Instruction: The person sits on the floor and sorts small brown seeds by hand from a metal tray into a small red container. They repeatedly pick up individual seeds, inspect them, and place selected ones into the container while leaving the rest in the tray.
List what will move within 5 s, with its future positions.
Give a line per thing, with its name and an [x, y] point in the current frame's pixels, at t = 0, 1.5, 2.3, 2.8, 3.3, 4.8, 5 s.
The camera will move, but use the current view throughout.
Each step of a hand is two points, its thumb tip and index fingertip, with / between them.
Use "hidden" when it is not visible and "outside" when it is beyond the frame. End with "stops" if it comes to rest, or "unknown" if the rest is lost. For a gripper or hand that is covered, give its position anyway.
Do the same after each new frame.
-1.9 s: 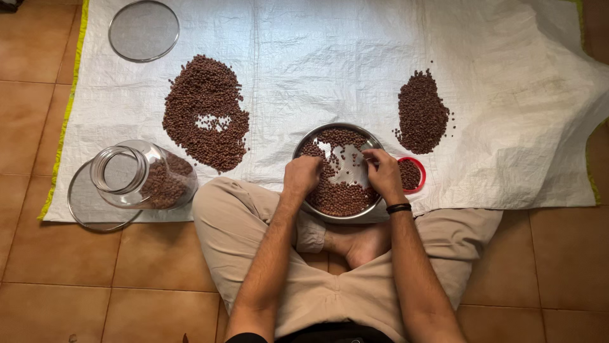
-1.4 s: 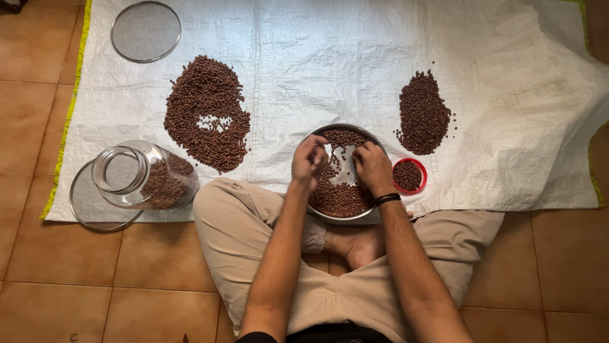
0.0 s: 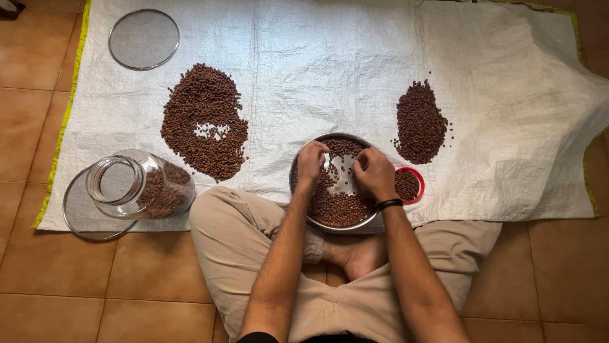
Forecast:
batch of small brown seeds: [339, 204] [332, 202] [327, 201] [316, 200] [311, 204] [288, 187] [288, 187]
left hand: [319, 148]/[327, 150] [299, 180]/[295, 177] [310, 186]/[307, 186] [309, 177]/[307, 177] [281, 171]/[293, 179] [321, 205]/[338, 205] [308, 180]/[315, 192]
right hand: [357, 162]/[360, 162] [366, 178]/[361, 166] [345, 186]/[337, 173] [325, 187]/[328, 184] [324, 190]/[327, 187] [320, 212]/[316, 203] [354, 185]/[351, 179]

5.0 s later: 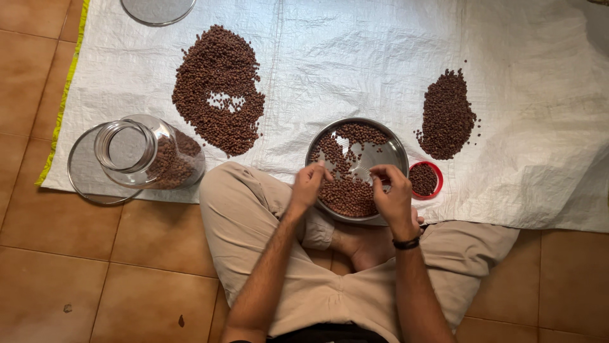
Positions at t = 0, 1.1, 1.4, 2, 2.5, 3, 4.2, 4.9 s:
batch of small brown seeds: [346, 192] [345, 163] [346, 163] [345, 164] [340, 166] [319, 170] [311, 179] [317, 174]
left hand: [323, 164]/[329, 177] [331, 161]/[334, 156] [333, 161]/[334, 157] [335, 158]/[334, 158] [317, 154]/[320, 155] [281, 146]/[293, 150] [308, 159]/[308, 155] [314, 161]/[313, 158]
right hand: [373, 175]/[370, 169] [352, 163]/[351, 158] [360, 164]/[358, 160] [365, 168]/[364, 164] [360, 173]/[352, 167] [352, 169]/[343, 158] [349, 162]/[342, 154] [322, 160]/[321, 155]

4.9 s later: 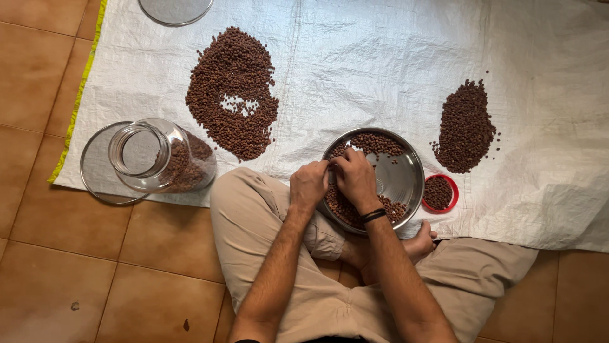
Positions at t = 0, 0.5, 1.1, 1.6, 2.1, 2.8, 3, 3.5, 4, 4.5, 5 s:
batch of small brown seeds: [345, 204] [349, 200] [350, 200] [348, 197] stops
left hand: [326, 169]/[325, 166] [327, 171]/[326, 171] [325, 159]/[328, 154] [333, 154]/[333, 154] [335, 153]/[337, 153] [340, 157]/[340, 153] [339, 157]/[337, 156] [328, 142]/[330, 146] [338, 148]/[338, 147] [338, 152]/[337, 151] [319, 144]/[321, 152]
right hand: [335, 168]/[334, 163] [357, 162]/[353, 160] [367, 162]/[363, 153] [345, 158]/[348, 152] [376, 151]/[374, 147] [353, 154]/[351, 147] [356, 154]/[357, 150] [357, 158]/[356, 155] [364, 151]/[360, 141] [357, 152]/[355, 143] [370, 149]/[370, 148]

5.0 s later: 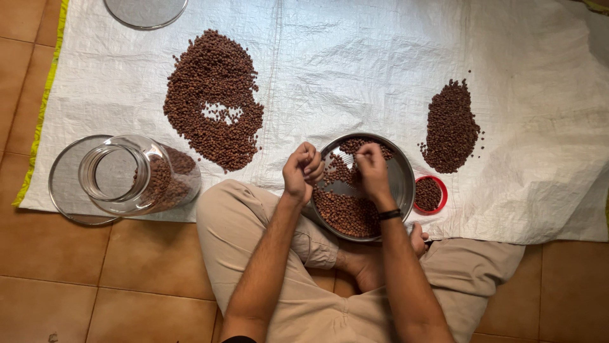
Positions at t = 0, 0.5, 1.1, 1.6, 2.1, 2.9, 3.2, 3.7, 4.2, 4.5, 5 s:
batch of small brown seeds: [345, 209] [345, 213] [345, 213] [350, 211] [343, 209] [340, 209] [341, 208] [337, 205] [334, 202] [332, 204] [333, 209]
left hand: [307, 153]/[310, 161] [355, 199]/[371, 207] [308, 161]/[316, 176] [268, 156]/[279, 168] [309, 160]/[320, 172] [316, 163]/[325, 173] [274, 155]/[286, 165] stops
right hand: [359, 154]/[359, 153] [354, 206]/[351, 200] [373, 189]/[374, 176] [369, 182]/[362, 173] [355, 169]/[355, 168] [349, 173]/[350, 170] [355, 176]/[352, 174] [359, 169]/[358, 167] [346, 165]/[344, 163] [332, 171]/[330, 169] [322, 184]/[321, 183]

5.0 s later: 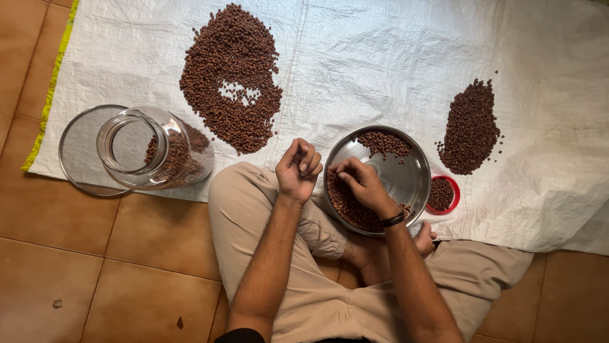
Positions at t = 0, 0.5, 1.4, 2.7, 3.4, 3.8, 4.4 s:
batch of small brown seeds: [352, 202] [351, 206] [356, 210] [377, 221] [365, 215] [362, 207] [366, 203]
left hand: [293, 140]/[303, 152] [299, 143]/[309, 154] [305, 148]/[315, 157] [345, 163]/[352, 181] [375, 148]/[370, 144] [357, 150]/[362, 145] [360, 151]/[362, 150]
right hand: [340, 175]/[339, 174] [340, 182]/[340, 179] [361, 192]/[359, 191] [406, 203]/[406, 198] [388, 184]/[393, 167] [378, 169]/[378, 151] [391, 175]/[391, 170]

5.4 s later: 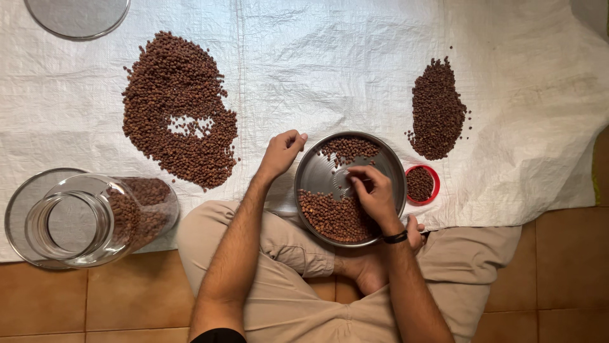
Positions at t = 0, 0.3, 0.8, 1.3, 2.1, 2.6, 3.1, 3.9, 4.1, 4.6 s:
left hand: [304, 135]/[299, 151] [306, 134]/[304, 151] [308, 138]/[303, 153] [308, 144]/[302, 153] [309, 144]/[302, 153] stops
right hand: [352, 179]/[349, 169] [347, 168]/[349, 162] [373, 165]/[370, 165] [372, 173]/[367, 164] [359, 172]/[367, 172] [340, 181]/[351, 179] [348, 169]/[342, 154] [359, 168]/[354, 158] [343, 170]/[342, 163] [342, 173]/[344, 169]

